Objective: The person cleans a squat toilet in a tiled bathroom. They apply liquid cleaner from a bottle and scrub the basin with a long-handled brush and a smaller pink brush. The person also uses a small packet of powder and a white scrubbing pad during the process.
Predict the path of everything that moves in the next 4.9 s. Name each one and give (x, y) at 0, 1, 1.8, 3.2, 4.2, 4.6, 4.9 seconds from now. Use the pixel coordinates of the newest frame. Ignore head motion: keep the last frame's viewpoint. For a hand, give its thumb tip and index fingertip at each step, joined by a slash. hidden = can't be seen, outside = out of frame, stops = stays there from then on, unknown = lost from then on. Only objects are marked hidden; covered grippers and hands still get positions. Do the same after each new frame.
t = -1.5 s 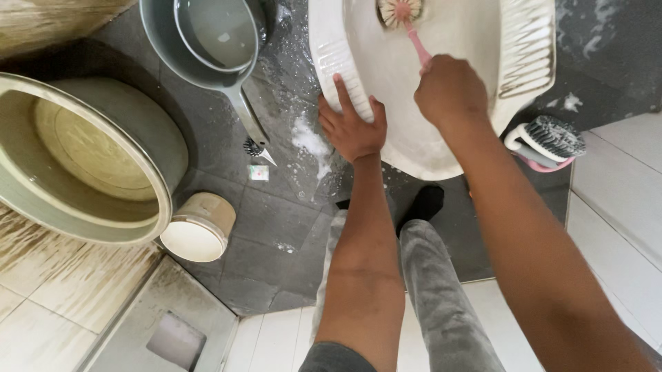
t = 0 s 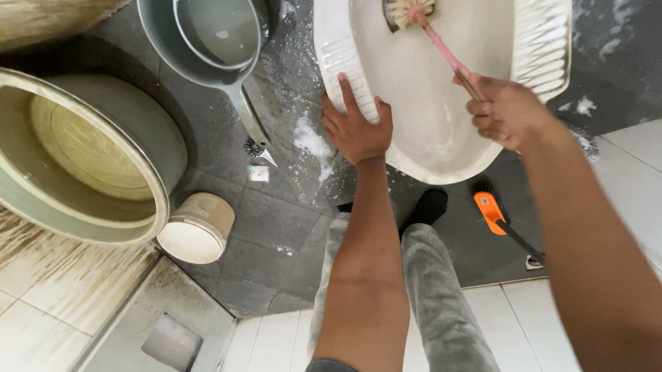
small white and green powder packet: (259, 174) (259, 174) (257, 160) outside outside outside outside
left hand: (378, 100)/(342, 74) (300, 171)/(295, 163) (251, 159)/(247, 157) outside (632, 153)/outside outside outside
right hand: (477, 72)/(450, 84) (371, 184)/(358, 179) (299, 197)/(290, 200) outside outside outside outside

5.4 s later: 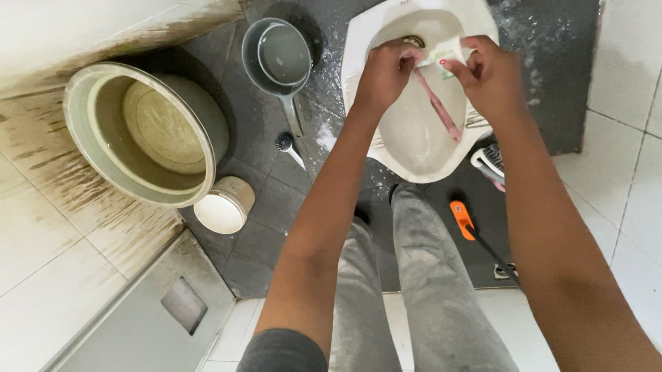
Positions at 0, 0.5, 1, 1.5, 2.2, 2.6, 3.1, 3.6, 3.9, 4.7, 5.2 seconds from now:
small white and green powder packet: (447, 56) (444, 51) (450, 48) (445, 50) (447, 56) (446, 56) (430, 85) (333, 127) (302, 150) (284, 157) (275, 160)
left hand: (412, 60)/(420, 53) (414, 55)/(424, 46) (417, 54)/(427, 39) (417, 55)/(425, 39) (412, 59)/(423, 46) (415, 57)/(426, 46) (411, 84)/(399, 54) (310, 155)/(307, 150) (269, 175)/(269, 166) (262, 200)/(259, 195) (307, 197)/(304, 190)
right hand: (447, 66)/(463, 46) (448, 63)/(465, 61) (453, 63)/(466, 69) (456, 61)/(465, 63) (447, 72)/(463, 51) (449, 65)/(459, 52) (442, 92)/(437, 97) (326, 151)/(320, 144) (295, 161)/(288, 150) (277, 147)/(278, 128) (384, 166)/(382, 163)

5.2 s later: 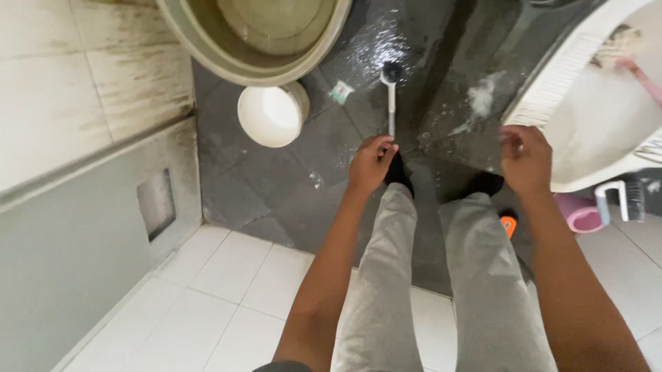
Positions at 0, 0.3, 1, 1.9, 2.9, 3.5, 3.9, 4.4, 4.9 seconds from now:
pink toilet brush with white bristles: (639, 75) (639, 75) outside outside outside outside outside outside outside
left hand: (395, 147)/(390, 138) (464, 121)/(458, 112) (536, 51)/(536, 12) (543, 46)/(536, 8) (549, 34)/outside (546, 35)/outside (550, 33)/outside (552, 32)/outside (561, 23)/outside
right hand: (506, 135)/(504, 132) (627, 126)/outside (618, 89)/(618, 86) (613, 74)/(608, 77) (622, 74)/(629, 57) (624, 45)/(624, 42) outside/(659, 53) (628, 73)/(636, 52) (602, 60)/(605, 50)

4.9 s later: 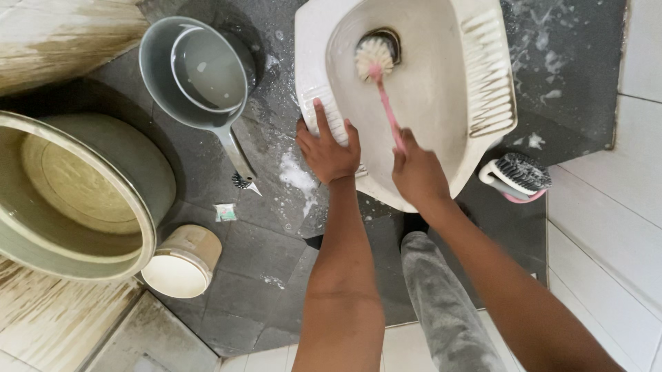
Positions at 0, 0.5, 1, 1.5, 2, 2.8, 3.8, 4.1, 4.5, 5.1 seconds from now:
pink toilet brush with white bristles: (385, 100) (388, 96) (405, 93) (409, 79) (403, 97) (400, 107) (405, 117) (393, 135) (430, 112) (434, 107)
left hand: (347, 122)/(317, 101) (346, 122)/(314, 100) (343, 123)/(313, 102) (345, 128)/(316, 104) (347, 129)/(319, 105) (350, 131)/(324, 105) (353, 135)/(330, 107) (354, 136)/(331, 107) (351, 140)/(327, 114) (352, 141)/(329, 115)
right hand: (395, 149)/(402, 132) (398, 123)/(387, 121) (429, 131)/(431, 126) (436, 101)/(447, 103) (428, 139)/(436, 127) (412, 143)/(416, 141) (415, 143)/(411, 147) (404, 162)/(386, 160) (458, 139)/(471, 144) (461, 122)/(462, 133)

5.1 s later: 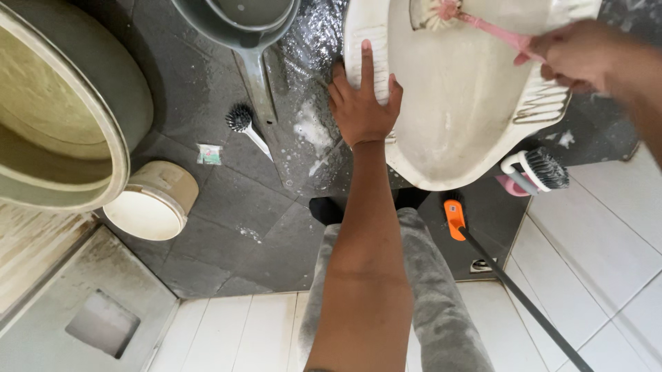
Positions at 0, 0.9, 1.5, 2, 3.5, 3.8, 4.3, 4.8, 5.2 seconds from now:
pink toilet brush with white bristles: (490, 29) (470, 29) outside outside outside outside outside outside outside
left hand: (391, 78)/(367, 43) (399, 62)/(367, 24) (430, 4)/outside outside outside outside outside stops
right hand: (527, 44)/(521, 61) (492, 73)/(469, 83) outside outside outside outside outside outside outside/(544, 7)

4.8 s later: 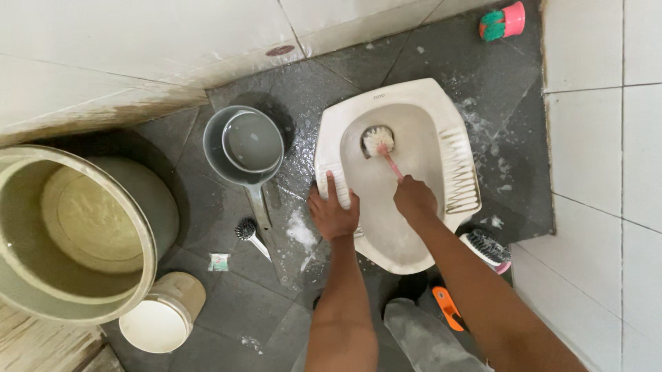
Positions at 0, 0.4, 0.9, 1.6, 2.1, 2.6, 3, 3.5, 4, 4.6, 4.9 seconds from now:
pink toilet brush with white bristles: (393, 165) (388, 169) (381, 177) (388, 162) (391, 151) (389, 168) (389, 162) (388, 159) (381, 169) (377, 152) (375, 168)
left hand: (352, 192)/(329, 171) (352, 192)/(329, 170) (351, 193)/(329, 173) (345, 197)/(324, 176) (343, 196)/(322, 175) (342, 197)/(321, 176) (342, 199)/(322, 178) (338, 205)/(318, 183) (333, 199)/(315, 176) stops
right hand: (394, 178)/(402, 186) (395, 189)/(397, 202) (382, 181)/(376, 190) (399, 177)/(397, 169) (406, 160)/(401, 154) (398, 179)/(400, 174) (397, 174)/(400, 173) (383, 158)/(392, 154) (393, 184)/(394, 180) (386, 153)/(389, 154) (384, 183)/(385, 179)

